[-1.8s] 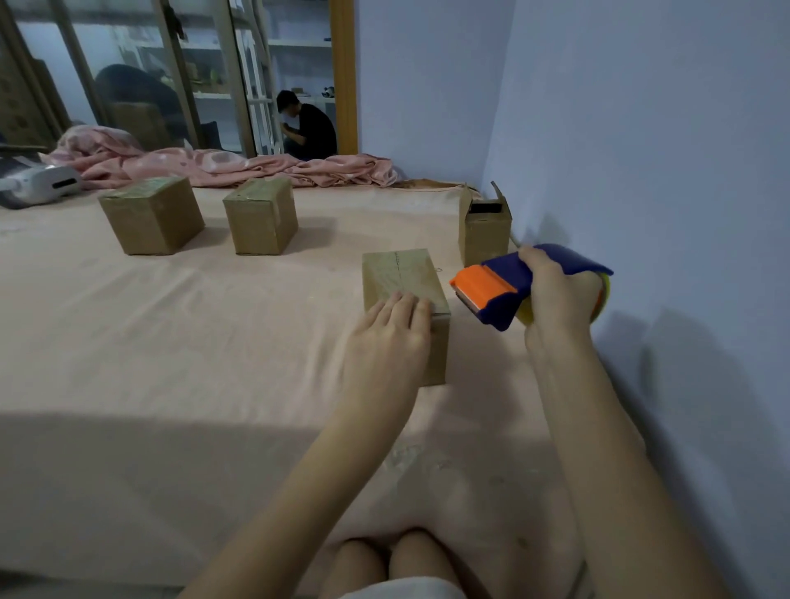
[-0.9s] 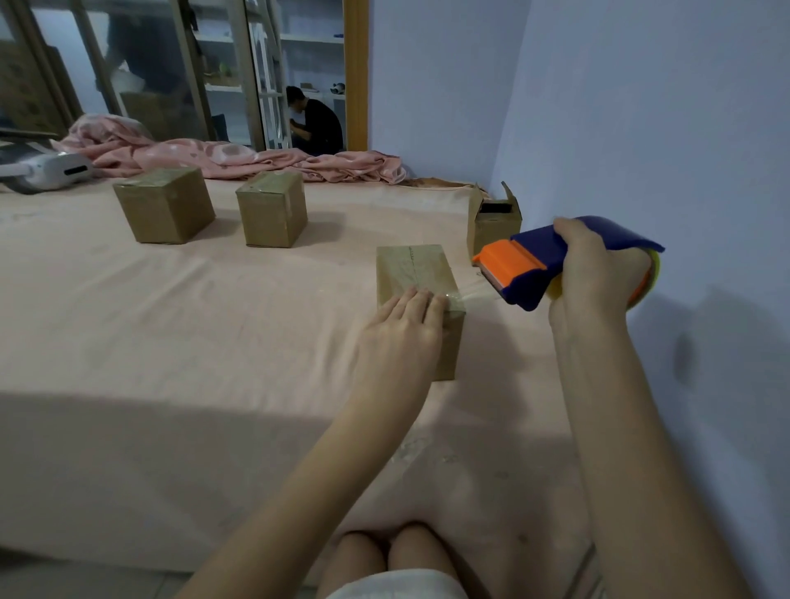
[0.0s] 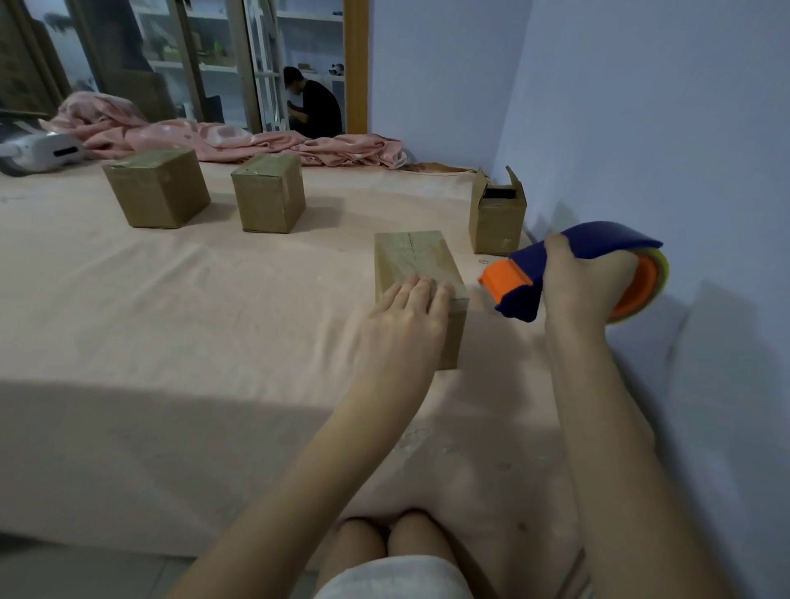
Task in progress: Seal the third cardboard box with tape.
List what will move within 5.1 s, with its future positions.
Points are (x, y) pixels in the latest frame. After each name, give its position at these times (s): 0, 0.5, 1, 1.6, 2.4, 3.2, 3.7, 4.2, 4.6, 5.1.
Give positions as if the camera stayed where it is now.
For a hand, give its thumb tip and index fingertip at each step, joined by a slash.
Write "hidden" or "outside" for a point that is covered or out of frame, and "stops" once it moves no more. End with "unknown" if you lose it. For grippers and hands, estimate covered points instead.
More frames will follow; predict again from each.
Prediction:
small cardboard box: (421, 294) (420, 294) (423, 291) (427, 293) (424, 304) (429, 315) stops
blue and orange tape dispenser: (576, 270) (544, 303) (579, 275) (515, 286) (526, 322) stops
left hand: (432, 335)/(432, 297) (423, 332)/(430, 291) (441, 306)/(434, 298) (438, 311)/(438, 294) (376, 300)/(358, 266) (386, 326)/(382, 302) (392, 320)/(387, 302) (417, 297)/(395, 314) (414, 308)/(390, 310) (402, 316)/(387, 317)
right hand: (549, 237)/(588, 240) (509, 274)/(544, 267) (552, 245)/(567, 250) (529, 329)/(524, 306) (467, 309)/(473, 262) (471, 325)/(474, 295) (473, 324)/(477, 301) (461, 303)/(470, 293) (458, 313)/(477, 291) (461, 317)/(472, 296)

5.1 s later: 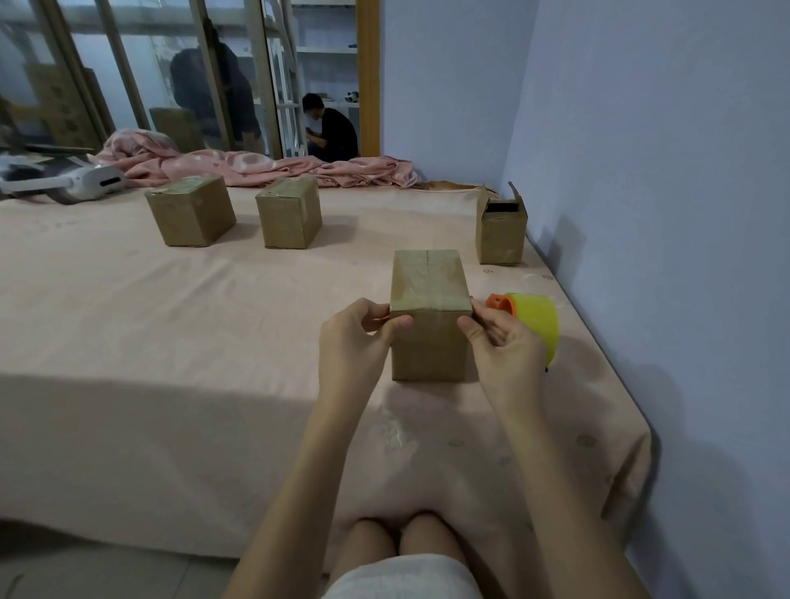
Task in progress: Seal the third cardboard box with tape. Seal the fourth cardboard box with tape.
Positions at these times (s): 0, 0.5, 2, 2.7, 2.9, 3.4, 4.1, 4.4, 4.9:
small cardboard box: (430, 314) (428, 314) (385, 210) (391, 216) (384, 217) stops
small cardboard box: (501, 230) (501, 230) (501, 230) (501, 230) (499, 228) (498, 233) (509, 188) (452, 230) (405, 328)
left hand: (406, 318)/(393, 319) (433, 285)/(369, 276) (404, 186)/(374, 191) (408, 193)/(378, 201) (419, 187)/(373, 181) (484, 189)/(486, 211) (420, 189)/(434, 190) (343, 231)/(371, 228) (332, 312)/(352, 299)
right hand: (460, 319)/(471, 300) (478, 331)/(459, 310) (473, 196)/(481, 206) (469, 188)/(475, 196) (486, 186)/(493, 189) (494, 219)/(522, 221) (509, 186)/(547, 163) (477, 262)/(516, 201) (445, 354)/(455, 289)

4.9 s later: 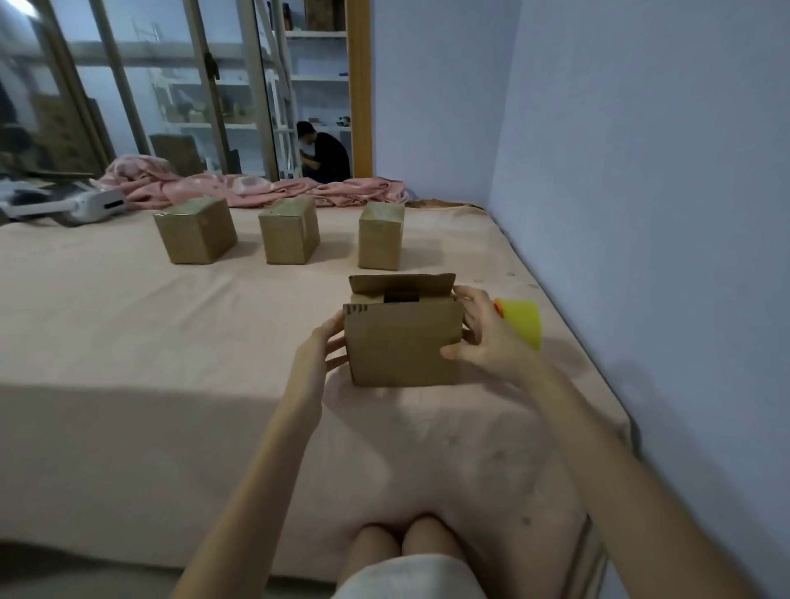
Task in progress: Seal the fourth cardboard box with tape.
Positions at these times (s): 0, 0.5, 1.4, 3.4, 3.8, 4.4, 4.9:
small cardboard box: (402, 333) (413, 327) (425, 326) hidden (400, 300) stops
blue and orange tape dispenser: (518, 322) (518, 322) (518, 322) hidden hidden (447, 254) (445, 256)
left hand: (336, 318)/(353, 306) (348, 302)/(366, 300) (384, 303)/(387, 303) unknown
right hand: (441, 354)/(447, 294) (443, 294)/(441, 295) (460, 306)/(463, 297) unknown

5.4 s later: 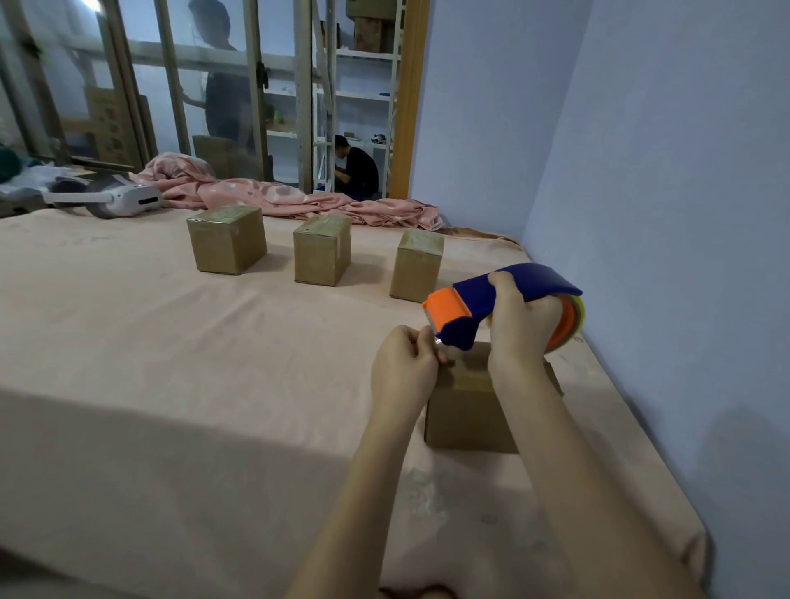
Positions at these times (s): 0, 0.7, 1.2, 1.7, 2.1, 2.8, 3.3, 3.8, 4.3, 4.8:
small cardboard box: (479, 396) (479, 396) (479, 396) (479, 396) (479, 396) (479, 396) (541, 393) (477, 388) (479, 394) (471, 397)
blue and orange tape dispenser: (506, 305) (520, 304) (547, 294) (539, 318) (545, 323) (533, 322) (534, 322) (476, 315) (485, 311) (493, 308)
left hand: (422, 329)/(431, 344) (427, 323)/(434, 353) (429, 324)/(434, 353) (421, 320)/(435, 345) (422, 330)/(434, 358) (428, 380)/(427, 377) (506, 394)/(467, 346) (454, 388)/(418, 335) (451, 389)/(428, 337) (455, 390)/(420, 336)
right hand: (494, 271)/(526, 273) (501, 273)/(538, 268) (529, 261)/(548, 260) (518, 290)/(558, 284) (519, 297)/(566, 289) (509, 297)/(543, 291) (515, 296)/(548, 291) (456, 287)/(481, 284) (461, 284)/(478, 281) (466, 285)/(492, 275)

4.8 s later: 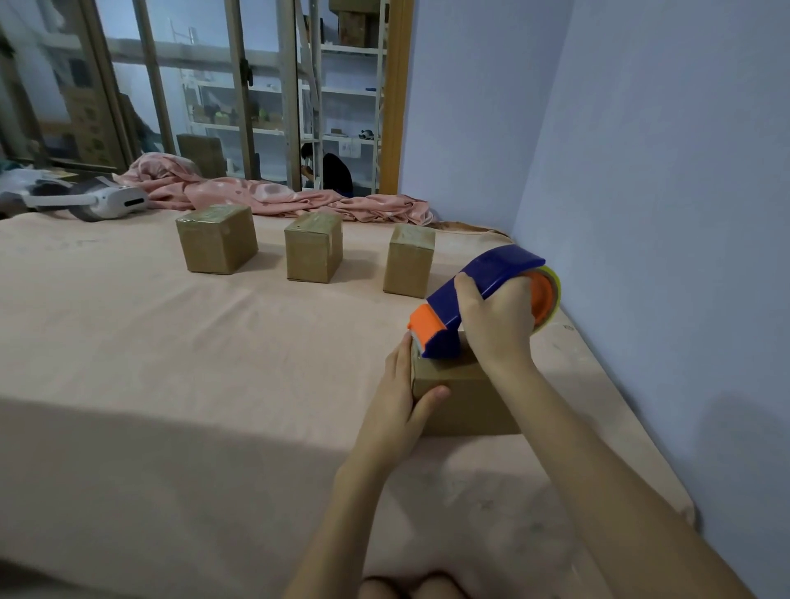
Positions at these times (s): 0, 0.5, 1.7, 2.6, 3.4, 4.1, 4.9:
small cardboard box: (468, 383) (468, 384) (466, 384) (472, 384) (445, 378) (439, 378) (437, 378)
blue and orange tape dispenser: (485, 299) (486, 299) (506, 303) (581, 299) (553, 301) (579, 296) (569, 346)
left hand: (451, 380)/(414, 328) (452, 381)/(412, 325) (454, 388)/(434, 340) (454, 391)/(436, 345) (453, 357)/(436, 324) (467, 349)/(462, 319) (493, 349)/(486, 320)
right hand: (459, 277)/(484, 267) (461, 275)/(485, 267) (472, 285)/(508, 268) (542, 283)/(574, 273) (525, 277)/(556, 270) (562, 268)/(571, 271) (550, 318)/(580, 320)

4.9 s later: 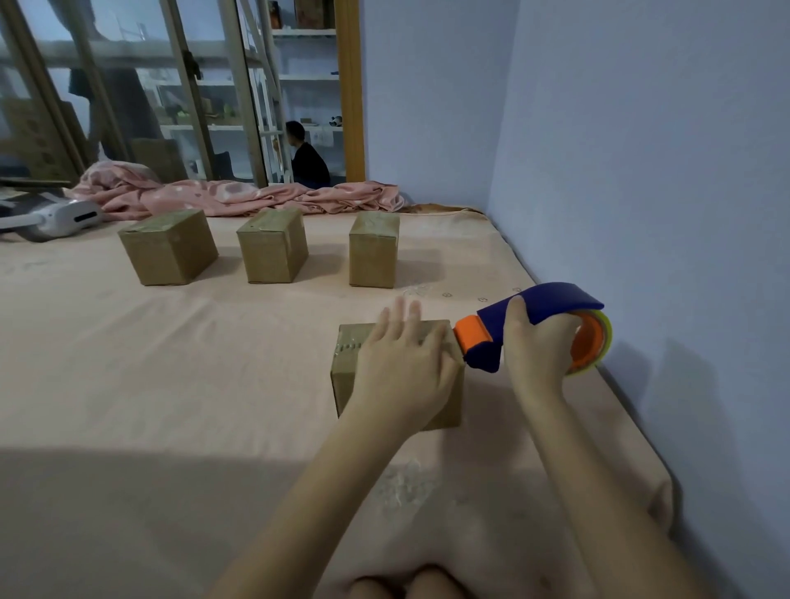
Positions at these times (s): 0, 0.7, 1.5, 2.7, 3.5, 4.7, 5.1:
small cardboard box: (397, 375) (392, 377) (392, 375) (403, 376) (395, 375) (434, 353) (439, 352)
blue and orange tape dispenser: (535, 326) (525, 272) (546, 287) (520, 357) stops
left hand: (450, 339)/(444, 308) (469, 383)/(452, 305) (475, 374)/(462, 327) (377, 300)/(395, 284) (340, 335)/(332, 324) (444, 373)/(400, 330) (445, 370)/(403, 328)
right hand: (512, 299)/(545, 298) (489, 261)/(513, 252) (505, 277)/(532, 270) (568, 353)/(566, 327) (465, 356)/(469, 348) (462, 373)/(469, 334) (513, 398)/(547, 353)

